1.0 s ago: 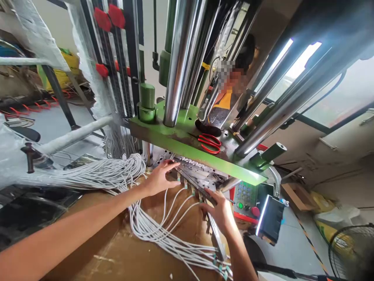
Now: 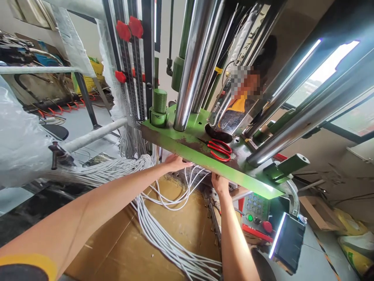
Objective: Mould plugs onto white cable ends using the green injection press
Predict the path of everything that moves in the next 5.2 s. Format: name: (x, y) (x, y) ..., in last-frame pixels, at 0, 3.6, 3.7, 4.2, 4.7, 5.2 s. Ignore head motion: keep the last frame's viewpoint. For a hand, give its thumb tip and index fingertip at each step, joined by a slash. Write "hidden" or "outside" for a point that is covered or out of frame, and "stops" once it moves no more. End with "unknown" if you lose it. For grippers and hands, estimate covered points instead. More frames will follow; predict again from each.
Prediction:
metal plug holder bar: (214, 220) (214, 220) (215, 221) (209, 209) (212, 221) (212, 221)
bunch of white cables: (178, 198) (171, 202) stops
bunch of white cables: hidden hidden hidden (169, 241) (167, 233) (161, 280)
right hand: (212, 169)/(212, 167) outside (226, 277)/(223, 259) (223, 232)/(219, 217) (190, 239)/(195, 216) (188, 270)/(184, 267)

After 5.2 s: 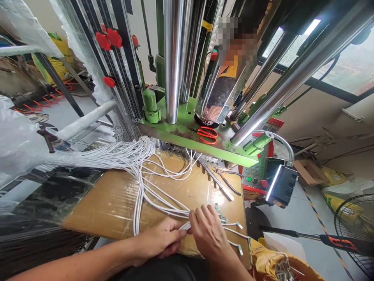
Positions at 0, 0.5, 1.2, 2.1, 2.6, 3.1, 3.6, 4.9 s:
metal plug holder bar: (217, 181) (217, 181) (210, 188) (207, 192) stops
bunch of white cables: (178, 228) (161, 232) (155, 224) (172, 229) (171, 231) (170, 221) (171, 219) (171, 217)
left hand: (187, 233)/(184, 247) (187, 218)/(184, 225) (182, 215)/(180, 221) (194, 219)/(200, 225) (191, 223)/(204, 221) (193, 202)/(194, 202) (191, 207)/(200, 208) (188, 206)/(198, 209)
right hand: (200, 219)/(196, 218) (194, 206)/(187, 197) (216, 207)/(216, 200) (202, 218)/(205, 196) (203, 216)/(203, 198) (198, 216)/(201, 200) (199, 215)/(201, 201) (196, 218)/(200, 198)

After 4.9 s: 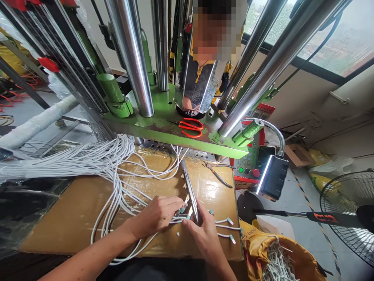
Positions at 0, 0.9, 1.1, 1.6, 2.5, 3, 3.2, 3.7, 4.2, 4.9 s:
metal plug holder bar: (191, 192) (191, 191) (191, 192) (191, 191) (190, 191) (195, 190) (195, 191) (195, 190) (201, 198) (201, 198)
bunch of white cables: (162, 173) (162, 173) (162, 173) (162, 173) (162, 173) (162, 173) (162, 173) (162, 173) (178, 151) (172, 165)
bunch of white cables: (155, 222) (152, 218) (154, 216) (155, 215) (155, 214) (158, 209) (157, 209) (160, 208) (163, 215) (163, 215)
left hand: (175, 208)/(186, 209) (176, 195)/(178, 195) (179, 194)/(183, 197) (179, 194)/(186, 197) (177, 191)/(185, 191) (176, 175)/(178, 174) (178, 177)/(179, 173) (183, 181)/(189, 181) (180, 155)/(173, 136) (181, 152)/(180, 142)
right hand: (184, 219)/(189, 196) (184, 218)/(190, 194) (185, 218)/(190, 194) (184, 218)/(188, 195) (183, 218)/(187, 195) (189, 216)/(193, 194) (189, 215)/(194, 192) (189, 216)/(194, 192) (197, 163)/(198, 155) (253, 213)/(250, 210)

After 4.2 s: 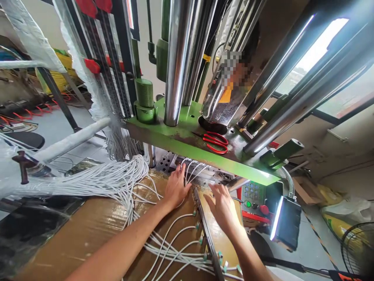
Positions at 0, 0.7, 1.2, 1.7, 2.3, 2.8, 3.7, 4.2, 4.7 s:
metal plug holder bar: (207, 234) (207, 234) (207, 234) (207, 234) (207, 234) (207, 234) (207, 234) (207, 234) (207, 224)
bunch of white cables: (188, 178) (180, 192) (179, 192) (174, 188) (189, 213) (190, 220) (185, 223) (142, 192) (128, 159)
left hand: (189, 182)/(186, 163) (192, 180)/(190, 169) (188, 172)/(186, 177) (183, 167)/(185, 172) (203, 209)/(198, 215) (202, 215)/(196, 222) (199, 218)/(194, 227) (140, 196)/(145, 205) (107, 141)/(128, 138)
right hand: (207, 194)/(208, 184) (267, 263)/(263, 258) (221, 187)/(217, 190) unknown

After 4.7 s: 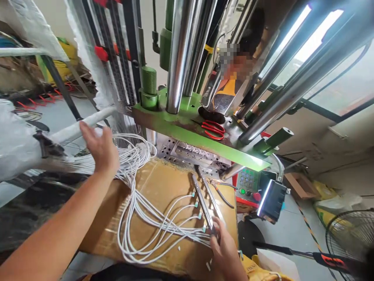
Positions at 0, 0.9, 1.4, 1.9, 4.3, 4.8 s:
bunch of white cables: (161, 234) (180, 189) (179, 189) (178, 189) (170, 191) (170, 191)
left hand: (113, 123)/(131, 123) (189, 145)/(187, 142) unknown
right hand: (210, 233)/(207, 218) (208, 153)/(211, 150) unknown

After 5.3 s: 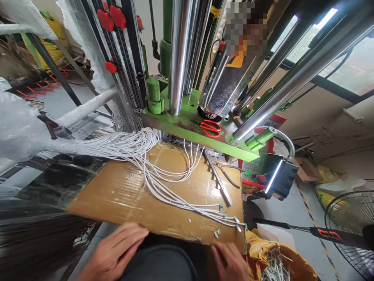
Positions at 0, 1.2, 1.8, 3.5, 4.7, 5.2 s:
metal plug holder bar: (219, 179) (219, 179) (219, 179) hidden (208, 187) (210, 187)
bunch of white cables: (178, 201) (182, 208) (176, 229) (165, 219) (172, 211) (173, 206)
left hand: (137, 235)/(148, 227) (167, 208)/(165, 214) (193, 223)/(192, 235) (192, 202)/(191, 203) (200, 203)/(202, 205) (199, 195)/(199, 196)
right hand: (213, 240)/(208, 233) (218, 200)/(213, 204) (207, 208)/(202, 218) unknown

